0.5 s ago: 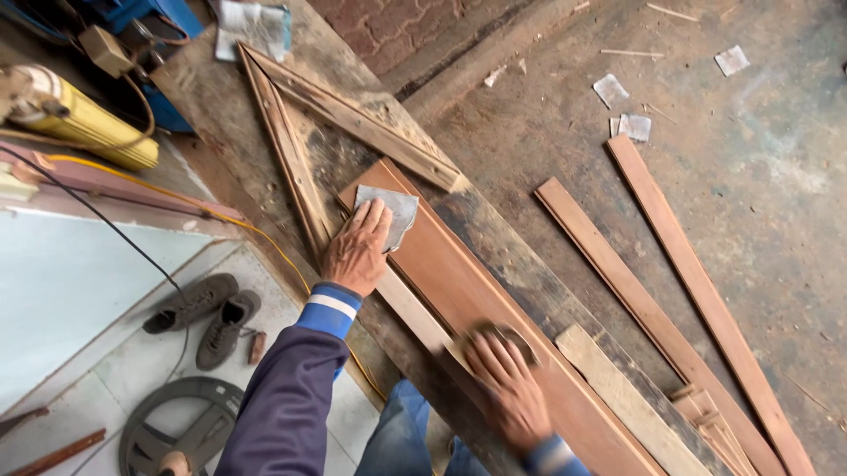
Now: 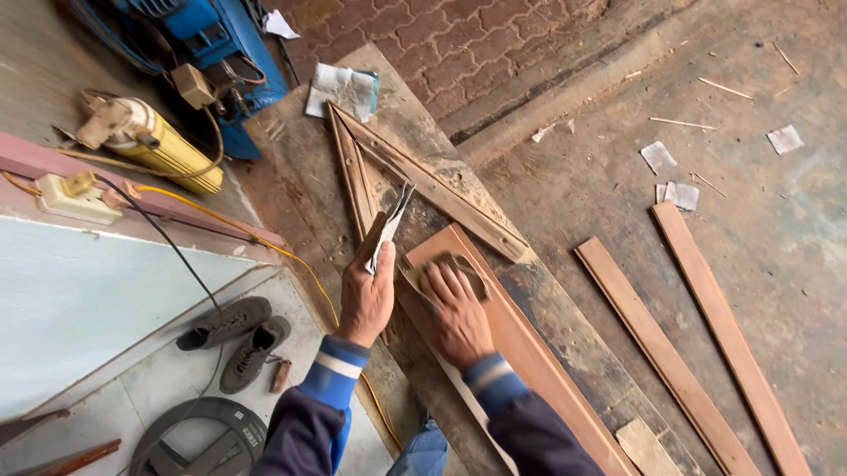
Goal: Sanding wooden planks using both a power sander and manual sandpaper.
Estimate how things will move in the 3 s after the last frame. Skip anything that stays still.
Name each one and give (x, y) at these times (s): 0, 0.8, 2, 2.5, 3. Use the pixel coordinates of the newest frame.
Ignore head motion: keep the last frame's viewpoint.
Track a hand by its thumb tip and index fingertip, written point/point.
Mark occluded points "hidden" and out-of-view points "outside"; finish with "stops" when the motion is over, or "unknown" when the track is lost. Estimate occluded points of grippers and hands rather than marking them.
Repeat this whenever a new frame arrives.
grey sandpaper sheet: (389, 229) (381, 238) (418, 251) (437, 270) (534, 384)
dark brown sanding pad: (447, 275) (453, 277) outside (586, 425) outside
left hand: (386, 241)/(381, 213) (378, 252)/(380, 230) (420, 281)/(420, 245) (458, 303)/(452, 264) (541, 405)/(552, 378)
right hand: (439, 315)/(422, 277) (431, 321)/(424, 284) outside/(558, 467) (561, 449)/(566, 411) outside

